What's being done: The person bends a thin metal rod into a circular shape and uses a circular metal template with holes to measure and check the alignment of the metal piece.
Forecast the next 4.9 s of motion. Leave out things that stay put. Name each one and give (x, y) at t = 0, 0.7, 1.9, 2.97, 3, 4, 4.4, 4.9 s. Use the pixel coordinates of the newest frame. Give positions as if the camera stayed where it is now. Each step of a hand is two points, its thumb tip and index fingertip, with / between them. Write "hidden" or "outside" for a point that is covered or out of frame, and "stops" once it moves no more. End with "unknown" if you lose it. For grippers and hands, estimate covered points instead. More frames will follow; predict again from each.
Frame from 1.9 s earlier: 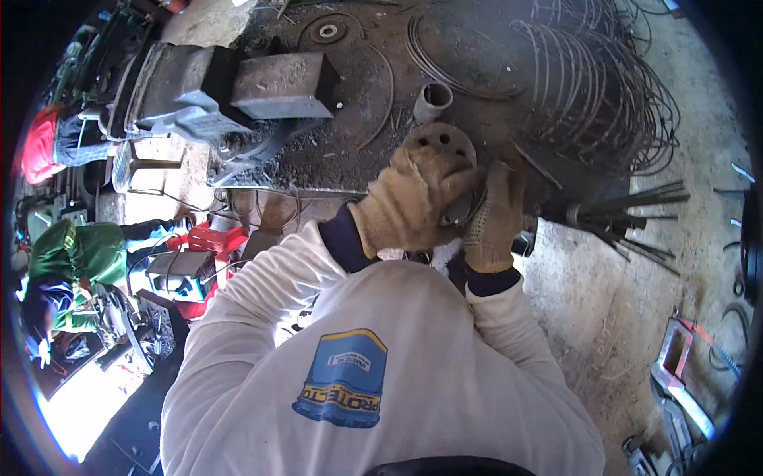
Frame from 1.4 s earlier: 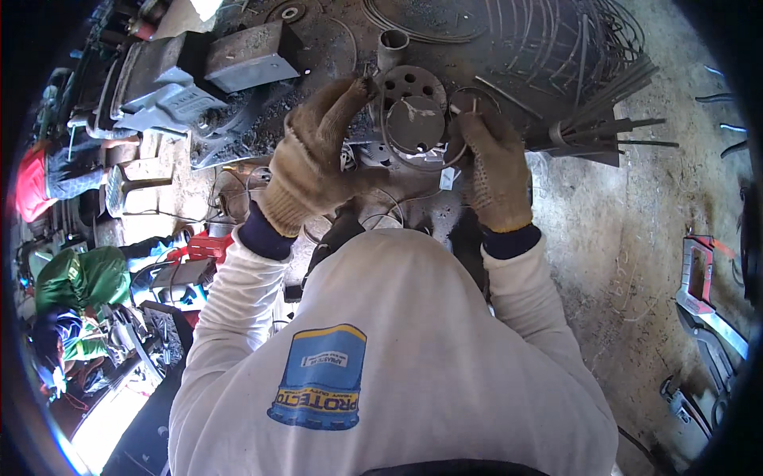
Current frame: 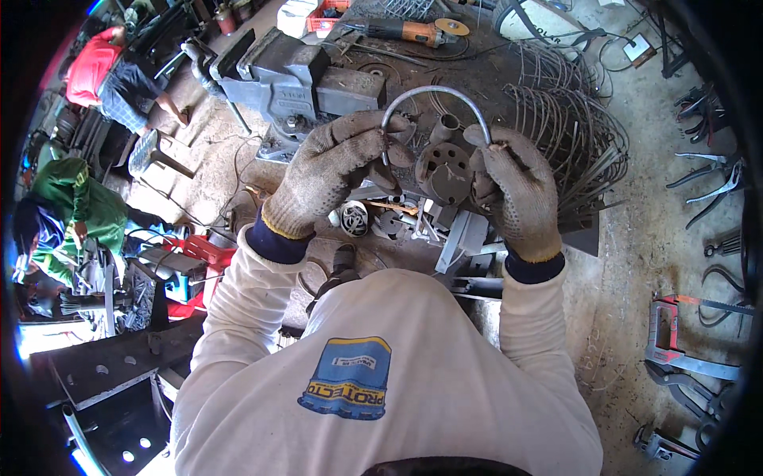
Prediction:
thin curved metal rod: (436, 88) (443, 105) (431, 237) (386, 216) (386, 215) (388, 212) (390, 218) (387, 211)
left hand: (377, 135)/(399, 126) (368, 146)/(398, 126) (391, 199)/(425, 194) (385, 165)/(388, 170) (386, 165)/(387, 170) (373, 176)/(370, 178) (397, 154)/(395, 147) (374, 159)/(375, 164)
right hand: (486, 148)/(473, 135) (483, 171)/(471, 161) (466, 217)/(459, 202) (414, 203)/(402, 211) (413, 203)/(403, 211) (402, 223)/(404, 210) (391, 217)/(391, 207) (406, 208)/(391, 212)

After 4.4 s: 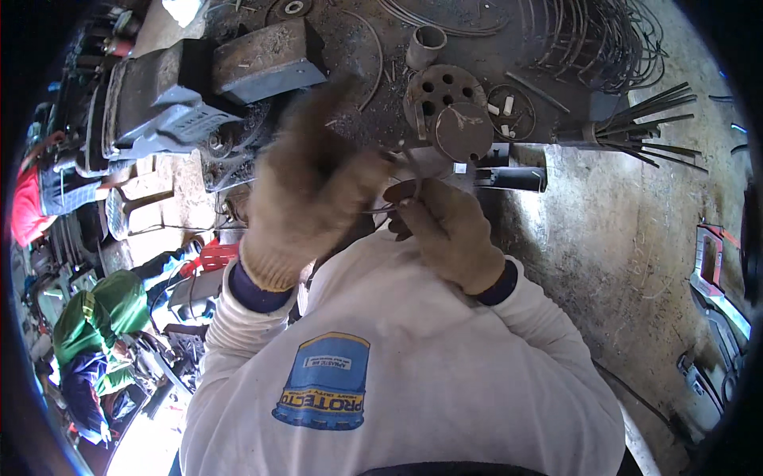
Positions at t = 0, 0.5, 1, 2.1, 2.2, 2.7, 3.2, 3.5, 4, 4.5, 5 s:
thin curved metal rod: (397, 207) (387, 186) (390, 169) (385, 153) (401, 16) outside outside (456, 13) (450, 135) (484, 125) (473, 218)
left hand: (373, 145)/(364, 120) (341, 134)/(345, 128) (348, 132)/(349, 139) (260, 99)/(304, 83) (284, 86)/(326, 84) (301, 112)/(351, 106) (233, 109)/(330, 74) (332, 136)/(356, 106) (398, 203)/(404, 196) (408, 191)/(418, 184) (421, 214)/(442, 198)
right hand: (398, 208)/(392, 189) (410, 173)/(392, 179) (417, 155)/(404, 160) (480, 101)/(482, 58) (493, 100)/(490, 70) (549, 61)/(517, 61) (558, 65)/(532, 59) (544, 95)/(515, 99) (508, 174)/(489, 180) (531, 170)/(503, 169) (515, 212)/(497, 201)

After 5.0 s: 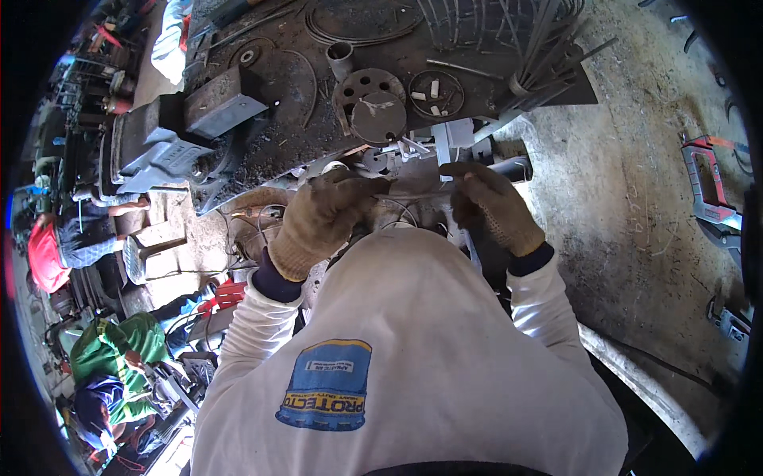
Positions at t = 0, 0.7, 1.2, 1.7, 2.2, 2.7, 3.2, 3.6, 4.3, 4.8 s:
thin curved metal rod: (417, 196) (432, 209) (443, 181) (440, 180) (440, 160) (435, 154) (428, 131) (431, 138) (435, 145) (407, 158)
left hand: (362, 200)/(379, 182) (384, 177)/(397, 148) (395, 189)/(401, 165) (392, 200)/(402, 180) (393, 205)/(401, 186) (395, 205)/(404, 186) (394, 202)/(403, 183) (391, 199)/(401, 180) (409, 202)/(413, 181) (363, 164)/(371, 168)
right hand: (462, 183)/(446, 179) (471, 172)/(459, 156) (479, 153)/(468, 146) (482, 148)/(469, 141) (475, 134)/(466, 125) (470, 126)/(464, 119) (464, 104)/(460, 100) (469, 106)/(462, 111) (408, 186)/(403, 162) (372, 184)/(365, 149)

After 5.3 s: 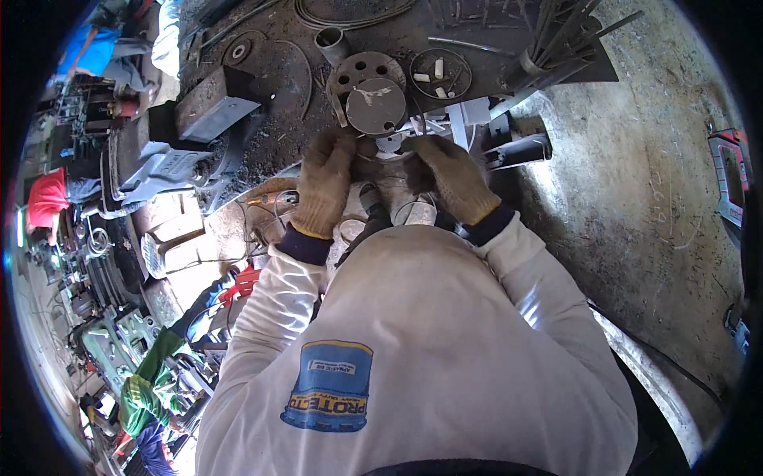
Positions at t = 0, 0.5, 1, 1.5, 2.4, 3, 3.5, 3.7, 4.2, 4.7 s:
thin curved metal rod: (389, 159) (376, 144) (368, 140) (368, 140) (359, 140) (365, 141) (367, 140) (371, 139) (373, 138) (391, 159)
left hand: (348, 137)/(359, 132) (341, 125)/(342, 121) (330, 110)/(326, 102) (333, 111)/(336, 102) (325, 120)/(331, 116) (328, 115)/(334, 111) (331, 113)/(336, 105) (336, 124)/(340, 105) (332, 119)/(338, 110) (342, 139)/(350, 134)
right hand: (416, 148)/(410, 148) (408, 127)/(398, 136) (397, 115)/(392, 127) (399, 121)/(395, 125) (406, 112)/(398, 127) (392, 121)/(384, 133) (389, 127)/(388, 133) (392, 128)/(397, 127) (399, 117)/(406, 112) (419, 136)/(419, 150)

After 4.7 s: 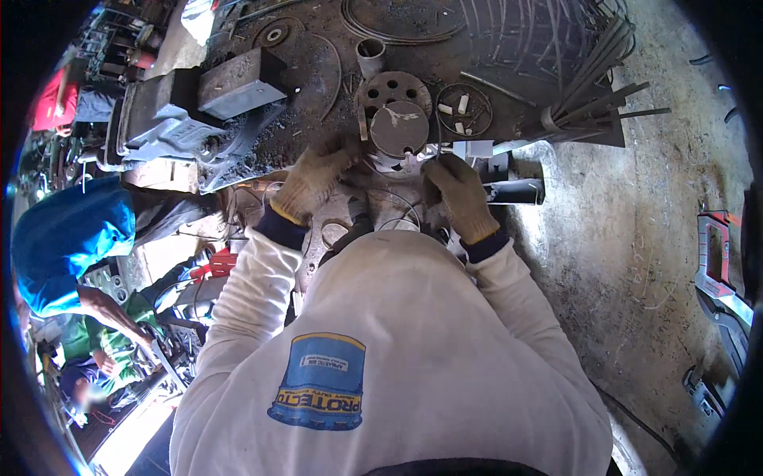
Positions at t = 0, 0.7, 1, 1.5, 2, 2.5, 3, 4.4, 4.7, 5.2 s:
thin curved metal rod: (397, 178) (411, 197) (414, 196) (415, 195) (419, 186) (419, 173) (416, 172) (404, 168) stops
left hand: (354, 149)/(362, 145) (367, 169)/(379, 166) (373, 162)/(387, 164) (374, 157)/(389, 160) (385, 159)/(398, 153) (388, 153)/(399, 152) (388, 165)/(396, 158) (374, 171)/(358, 94) (377, 173)/(367, 92) (395, 177)/(391, 91)
right hand: (429, 163)/(425, 176) (434, 176)/(422, 189) (438, 174)/(426, 186) (434, 176)/(425, 185) (445, 159)/(437, 176) (456, 142)/(443, 158) (458, 139)/(442, 153) (451, 139)/(435, 158) stops

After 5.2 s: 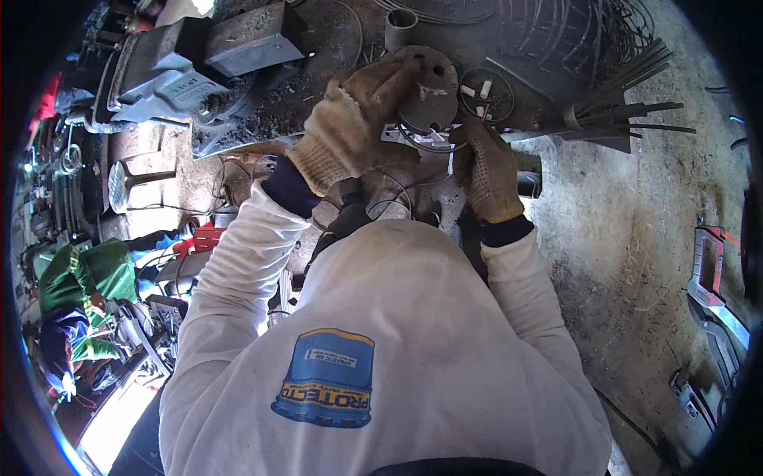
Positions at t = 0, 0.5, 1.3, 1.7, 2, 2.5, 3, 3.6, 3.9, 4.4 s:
thin curved metal rod: (424, 148) (432, 149) (472, 125) (468, 98) (469, 93) (452, 137) (433, 159) (433, 177) (432, 189) (445, 174)
left hand: (411, 153)/(421, 63) (423, 147)/(464, 87) (425, 154)/(466, 98) (435, 151)/(466, 112) (439, 147)/(465, 115) (436, 144)/(467, 86) (362, 147)/(335, 66) (370, 161)/(385, 148) (339, 182)/(373, 144) (376, 156)/(373, 137)
right hand: (475, 122)/(453, 139) (472, 119)/(453, 132) (452, 97)/(490, 75) (487, 88)/(477, 66) (516, 79)/(481, 55) (467, 106)/(488, 77) (469, 118)/(459, 112) (397, 211)/(389, 177) (446, 178)/(426, 173) (449, 169)/(436, 164)

